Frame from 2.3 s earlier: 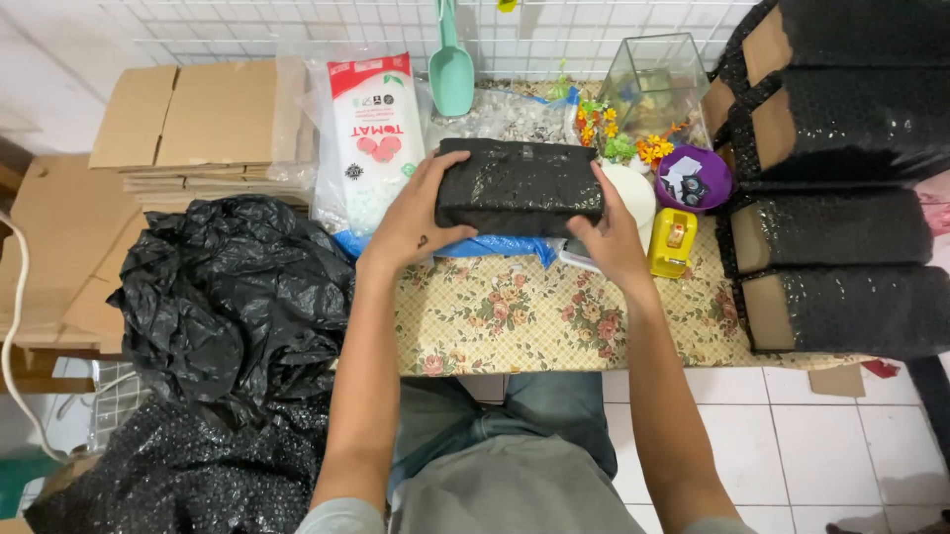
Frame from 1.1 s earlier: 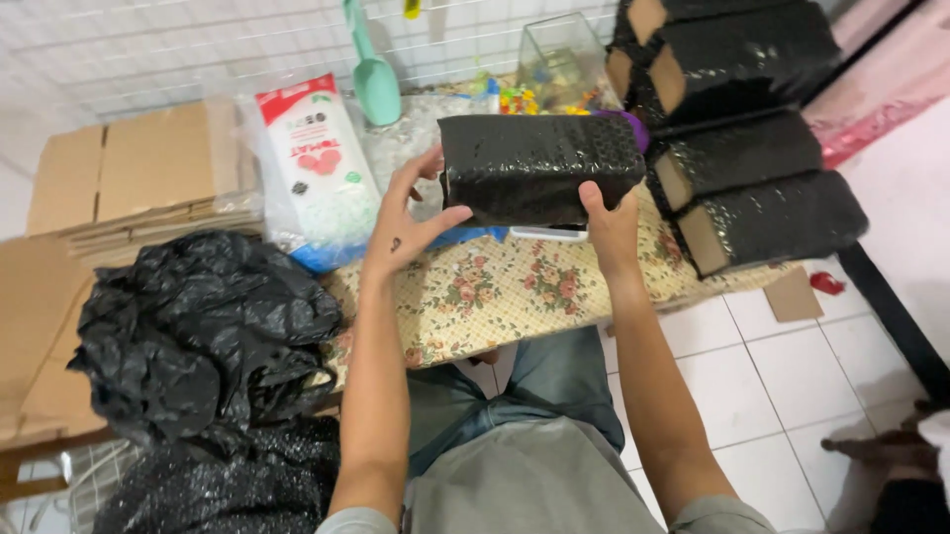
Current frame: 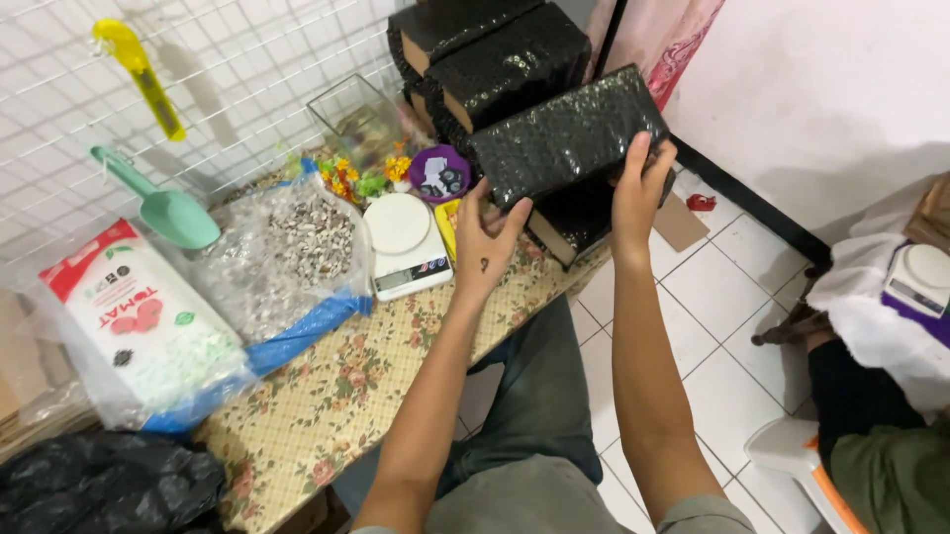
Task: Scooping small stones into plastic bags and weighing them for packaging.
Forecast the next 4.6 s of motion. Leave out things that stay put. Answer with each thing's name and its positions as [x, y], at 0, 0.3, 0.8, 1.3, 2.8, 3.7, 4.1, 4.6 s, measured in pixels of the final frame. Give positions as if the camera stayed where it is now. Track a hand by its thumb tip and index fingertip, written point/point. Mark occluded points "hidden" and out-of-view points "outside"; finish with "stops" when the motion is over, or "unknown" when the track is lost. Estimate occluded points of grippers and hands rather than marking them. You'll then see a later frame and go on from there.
box wrapped in black bubble wrap: [567, 136] [555, 121] [547, 108] [550, 117] stops
TOMAT pack of plastic bags: [137, 319] [137, 319] [137, 319] [137, 319] [137, 319] [136, 325] [129, 327] [109, 335]
left hand: [529, 200]/[486, 179] [543, 182]/[495, 155] [530, 159]/[521, 114] [513, 169]/[509, 126] [48, 425]/[35, 405] [111, 405]/[117, 405] [118, 417]/[129, 396] [95, 436]/[60, 405]
right hand: [644, 134]/[640, 140] [607, 109]/[665, 90] [547, 149]/[582, 105] [544, 158]/[570, 118] [162, 367]/[135, 356] [121, 380]/[114, 373] [151, 376]/[144, 391] [137, 392]/[108, 396]

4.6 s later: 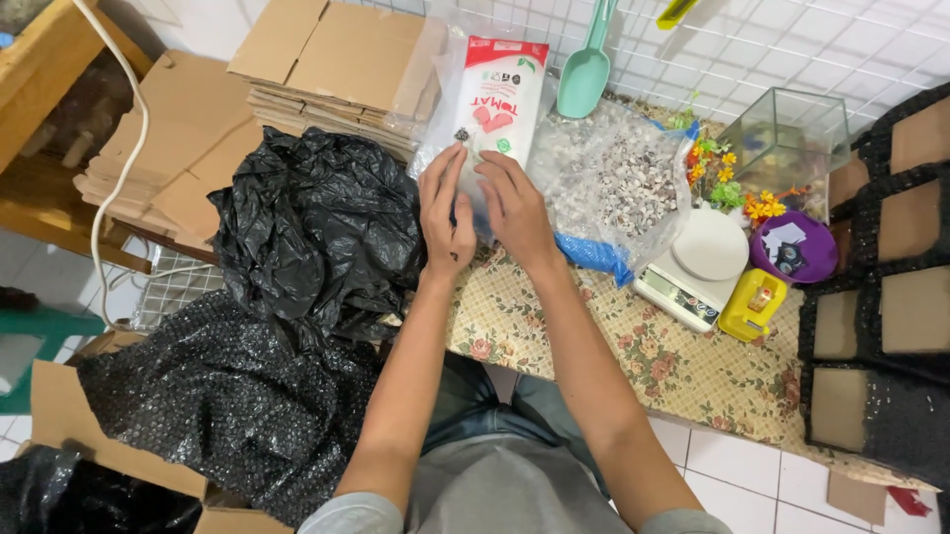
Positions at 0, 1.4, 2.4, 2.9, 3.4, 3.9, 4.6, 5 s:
small clear plastic bag: hidden [573, 161] [534, 202] [529, 199] [531, 193] [615, 158] [607, 137] [603, 150]
left hand: [456, 186]/[466, 146] [513, 210]/[431, 134] [487, 109]/[447, 87] [491, 109]/[454, 83] [476, 113]/[463, 79] [609, 126]/[592, 80] [598, 137]/[582, 125] [619, 152]/[613, 140]
right hand: [483, 180]/[473, 165] [663, 153]/[635, 138] [498, 144]/[531, 126] [502, 135]/[515, 123] [506, 138]/[532, 113] [638, 147]/[695, 103] [620, 161]/[626, 157] [638, 161]/[634, 167]

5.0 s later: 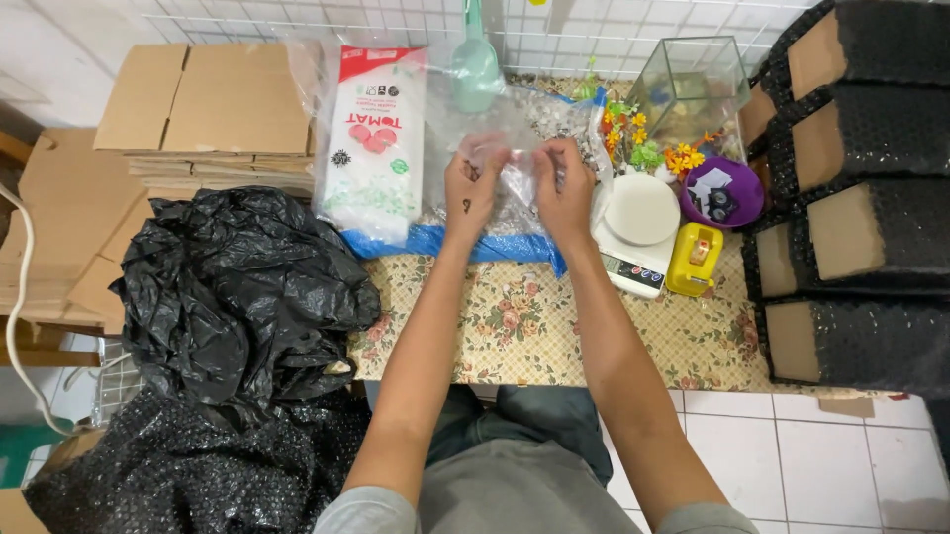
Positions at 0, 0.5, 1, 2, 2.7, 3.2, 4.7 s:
small clear plastic bag: [497, 148] [543, 137] [550, 152] [525, 184] [523, 189] [517, 179] [536, 141]
left hand: [510, 149]/[503, 136] [539, 173]/[535, 170] [493, 143]/[496, 133] [491, 140]/[489, 112] [484, 140]/[483, 136] [477, 134]/[462, 108] [485, 145]/[498, 143]
right hand: [536, 150]/[536, 156] [538, 151]/[540, 135] [609, 137]/[610, 144] [517, 167]/[521, 169] [534, 160]/[533, 160] [516, 167]/[526, 168] [553, 142]/[571, 128]

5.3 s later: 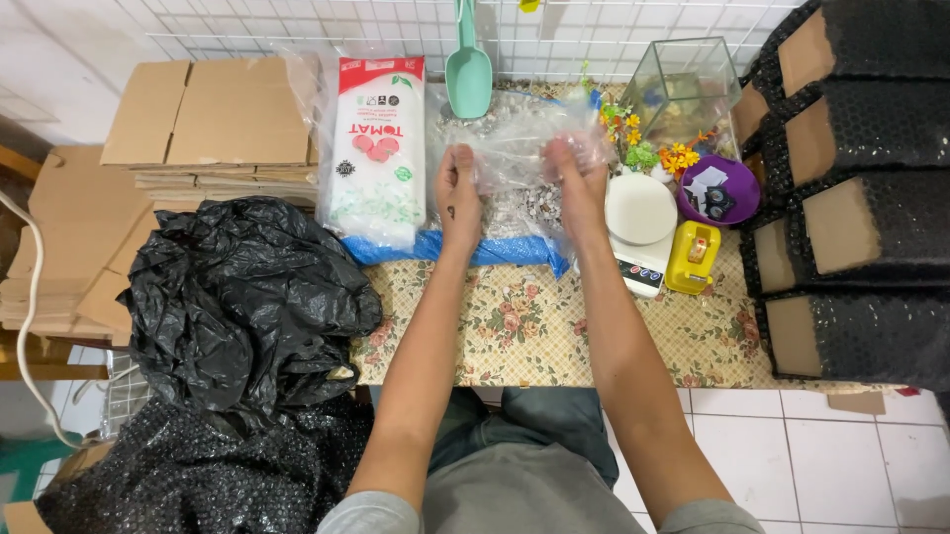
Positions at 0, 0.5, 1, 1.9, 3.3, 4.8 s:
small clear plastic bag: [524, 145] [522, 154] [524, 167] [520, 142] [529, 137] [514, 157]
left hand: [467, 150]/[478, 155] [471, 151]/[477, 151] [468, 154]/[476, 164] [507, 154]/[507, 148] [505, 157]/[501, 152] [494, 145]/[500, 130]
right hand: [557, 142]/[564, 137] [550, 157]/[560, 147] [569, 142]/[574, 129] [504, 179]/[505, 148] [517, 156]/[517, 155] [539, 150]/[537, 161]

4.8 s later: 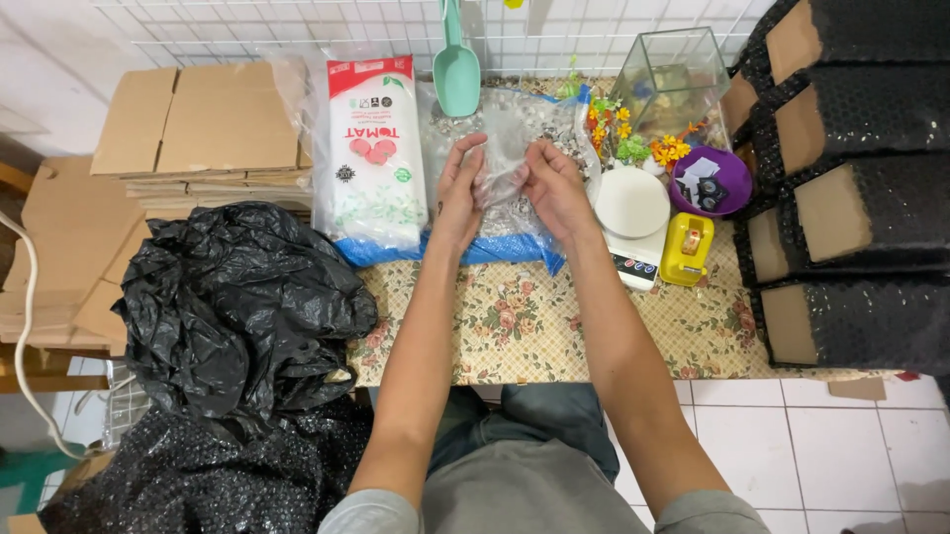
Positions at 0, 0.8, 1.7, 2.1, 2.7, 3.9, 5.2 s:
left hand: [483, 143]/[488, 128] [498, 165]/[487, 135] [496, 170]/[496, 150] [486, 160]/[473, 143] [507, 167]/[514, 159] [474, 173]/[494, 169] [487, 179]/[492, 154]
right hand: [529, 146]/[527, 158] [512, 154]/[512, 162] [522, 149]/[516, 152] [517, 154]/[515, 145] [536, 144]/[535, 129] [520, 169]/[519, 146] [513, 166]/[498, 155]

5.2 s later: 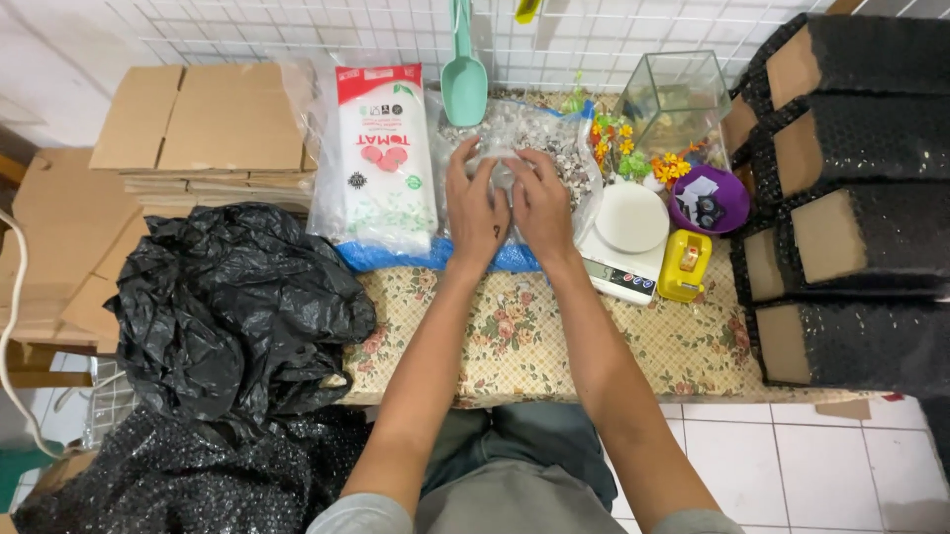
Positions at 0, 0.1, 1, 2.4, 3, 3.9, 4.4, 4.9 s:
small clear plastic bag: [500, 163] [500, 165] [502, 170] [439, 147] [465, 142] [511, 176] [552, 150] [534, 146]
mint green plastic scoop: [463, 80] [463, 80] [463, 80] [454, 69] [556, 123] [601, 174] [596, 178] [630, 136]
left hand: [493, 187]/[499, 162] [494, 187]/[502, 157] [481, 182]/[494, 167] [458, 148]/[430, 133] [490, 161]/[417, 135] [540, 195]/[494, 146] [582, 174]/[545, 119] [562, 161]/[522, 112]
right hand: [519, 175]/[504, 164] [509, 175]/[503, 159] [512, 185]/[509, 187] [447, 41]/outside [573, 94]/[597, 91] [597, 178]/[617, 168] [601, 175]/[609, 176] [644, 141]/[655, 146]

